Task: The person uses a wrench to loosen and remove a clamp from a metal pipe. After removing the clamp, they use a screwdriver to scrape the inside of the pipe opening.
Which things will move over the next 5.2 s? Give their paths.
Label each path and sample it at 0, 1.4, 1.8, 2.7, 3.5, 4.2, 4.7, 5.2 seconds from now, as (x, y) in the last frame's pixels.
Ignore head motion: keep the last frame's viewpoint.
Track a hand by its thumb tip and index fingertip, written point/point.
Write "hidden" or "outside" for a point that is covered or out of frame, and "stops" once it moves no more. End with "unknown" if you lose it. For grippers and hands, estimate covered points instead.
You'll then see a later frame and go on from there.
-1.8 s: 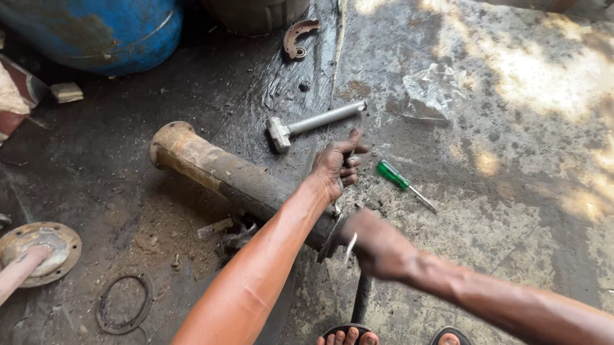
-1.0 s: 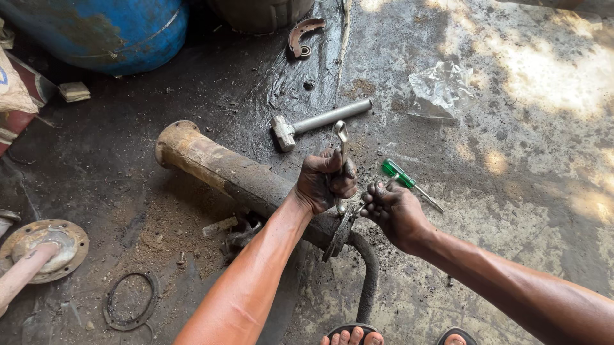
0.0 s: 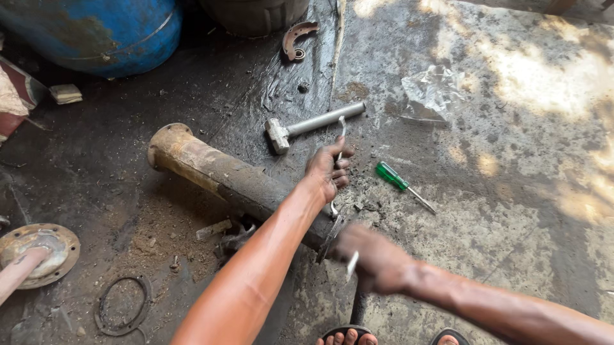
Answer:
long silver offset ring wrench: (339, 163) (352, 160) (347, 162) (347, 157) (345, 160) (340, 161) (339, 162) (344, 165)
small silver spanner: (353, 257) (376, 188) (372, 190) (370, 190) (368, 191) (366, 220) (376, 217) (373, 195)
left hand: (342, 138)/(352, 153) (356, 134)/(366, 157) (344, 139)/(356, 163) (348, 131)/(359, 155) (343, 135)/(356, 159) (347, 135)/(354, 153) (343, 137)/(351, 154) (341, 143)/(353, 165)
right hand: (361, 258)/(342, 259) (374, 186)/(369, 192) (370, 190)/(369, 195) (373, 192)/(372, 189) (367, 194)/(364, 195) (355, 219)/(351, 221) (371, 220)/(363, 228) (373, 192)/(371, 194)

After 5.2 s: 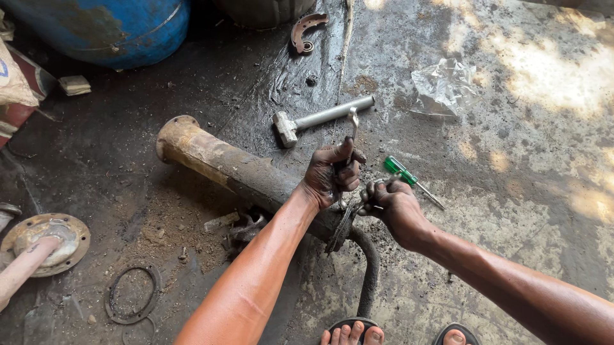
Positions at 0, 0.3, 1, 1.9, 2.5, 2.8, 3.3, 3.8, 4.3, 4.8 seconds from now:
small silver spanner: (376, 190) (363, 199) (375, 186) (383, 192) (366, 198) (354, 223) (375, 187) (373, 188) (375, 217) (378, 186)
left hand: (345, 138)/(357, 160) (367, 131)/(375, 154) (341, 133)/(357, 156) (361, 128)/(368, 144) (352, 126)/(364, 147) (354, 126)/(359, 147) (339, 135)/(351, 157) (342, 135)/(350, 159) (355, 125)/(363, 146) (344, 131)/(354, 155)
right hand: (377, 187)/(375, 189) (360, 204)/(357, 218) (378, 191)/(379, 181) (380, 191)/(373, 199) (363, 199)/(357, 210) (362, 226)/(346, 219) (372, 189)/(372, 190) (372, 192)/(370, 191) (363, 219)/(358, 218) (381, 196)/(379, 181)

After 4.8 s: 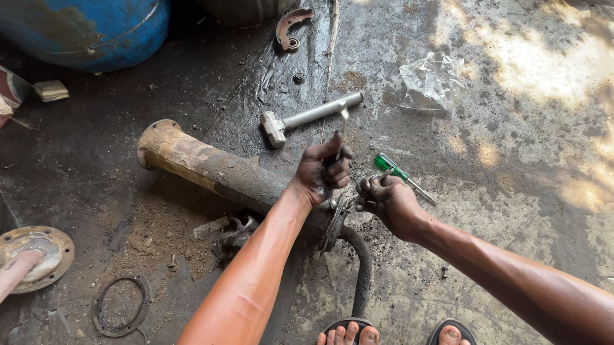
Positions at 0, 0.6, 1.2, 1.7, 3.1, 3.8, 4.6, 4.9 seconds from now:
long silver offset ring wrench: (339, 155) (332, 165) (340, 157) (338, 155) (332, 158) (329, 162) (336, 157) (327, 164)
small silver spanner: (371, 187) (368, 188) (361, 191) (372, 187) (343, 254) (360, 189) (378, 187) (367, 187)
left hand: (334, 133)/(346, 157) (325, 153)/(333, 171) (340, 134)/(347, 158) (344, 127)/(353, 148) (335, 127)/(345, 147) (324, 141)/(336, 163) (340, 132)/(349, 151) (319, 149)/(329, 169)
right hand: (374, 197)/(371, 182) (370, 197)/(369, 189) (360, 192)/(357, 192) (369, 187)/(367, 188) (355, 251)/(336, 250) (364, 195)/(361, 180) (371, 182)/(371, 192) (365, 185)/(363, 181)

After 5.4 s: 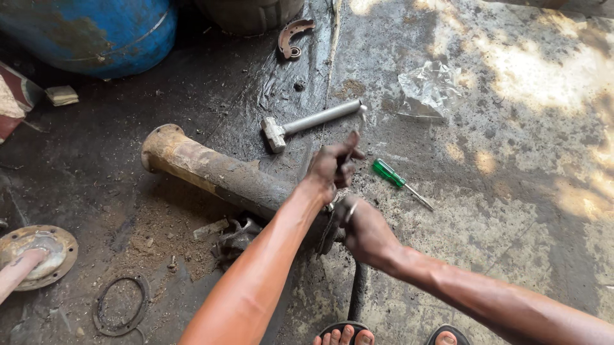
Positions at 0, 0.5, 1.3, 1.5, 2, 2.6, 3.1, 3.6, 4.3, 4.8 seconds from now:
long silver offset ring wrench: (346, 158) (342, 160) (342, 160) (338, 165) (338, 167) (341, 162) (343, 162) (331, 176) (337, 159) (336, 169)
small silver spanner: (349, 213) (369, 190) (352, 220) (345, 233) (369, 191) (356, 208) (375, 195) (367, 195) (369, 221) (369, 196)
left hand: (352, 136)/(358, 160) (339, 140)/(346, 166) (350, 134)/(353, 155) (345, 141)/(346, 155) (336, 150)/(342, 172) (345, 140)/(348, 164) (350, 137)/(357, 158) (328, 168)/(334, 181) (341, 131)/(348, 153) (332, 160)/(338, 176)
right hand: (357, 226)/(346, 222) (362, 191)/(359, 183) (346, 222)/(345, 218) (346, 234)/(341, 229) (363, 191)/(363, 191) (354, 213)/(348, 220) (367, 203)/(368, 203) (360, 196)/(360, 191) (361, 222)/(360, 224) (360, 202)/(364, 190)

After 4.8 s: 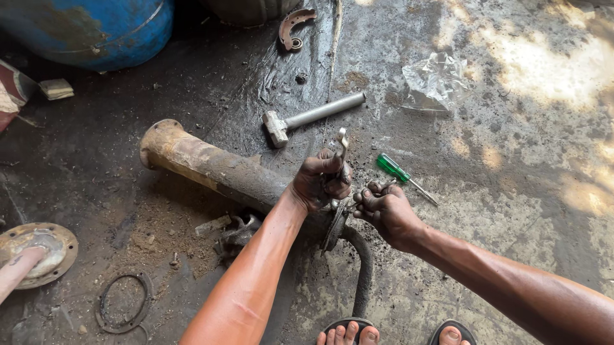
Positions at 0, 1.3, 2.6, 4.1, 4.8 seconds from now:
long silver offset ring wrench: (342, 167) (350, 159) (354, 153) (346, 155) (338, 166)
small silver spanner: (374, 194) (369, 190) (373, 191) (353, 227) (374, 191)
left hand: (337, 157)/(343, 174) (348, 145)/(355, 170) (357, 132)/(365, 157) (354, 132)/(360, 152) (332, 156)/(342, 174)
right hand: (365, 199)/(368, 187) (358, 199)/(362, 200) (357, 196)/(361, 195) (343, 226)/(348, 220) (364, 196)/(367, 186)

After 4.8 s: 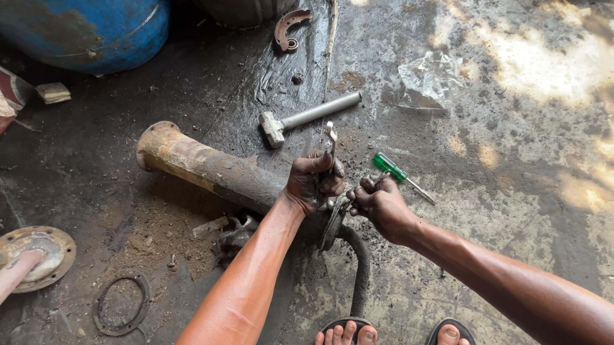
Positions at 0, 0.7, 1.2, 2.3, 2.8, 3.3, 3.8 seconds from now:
long silver offset ring wrench: (333, 163) (335, 155) (328, 159) (342, 153) (316, 148) (324, 155) (328, 150)
small silver spanner: (369, 188) (366, 211) (359, 233) (360, 192) (361, 187) (350, 213) (363, 187)
left hand: (326, 153)/(337, 171) (339, 132)/(347, 148) (329, 139)/(338, 147) (343, 133)/(353, 156) (309, 124)/(331, 144) (323, 129)/(333, 142) (326, 129)/(341, 149)
right hand: (359, 193)/(363, 183) (352, 208)/(350, 218) (356, 236)/(349, 224) (352, 199)/(356, 196) (357, 195)/(351, 182) (344, 215)/(344, 214) (358, 196)/(353, 184)

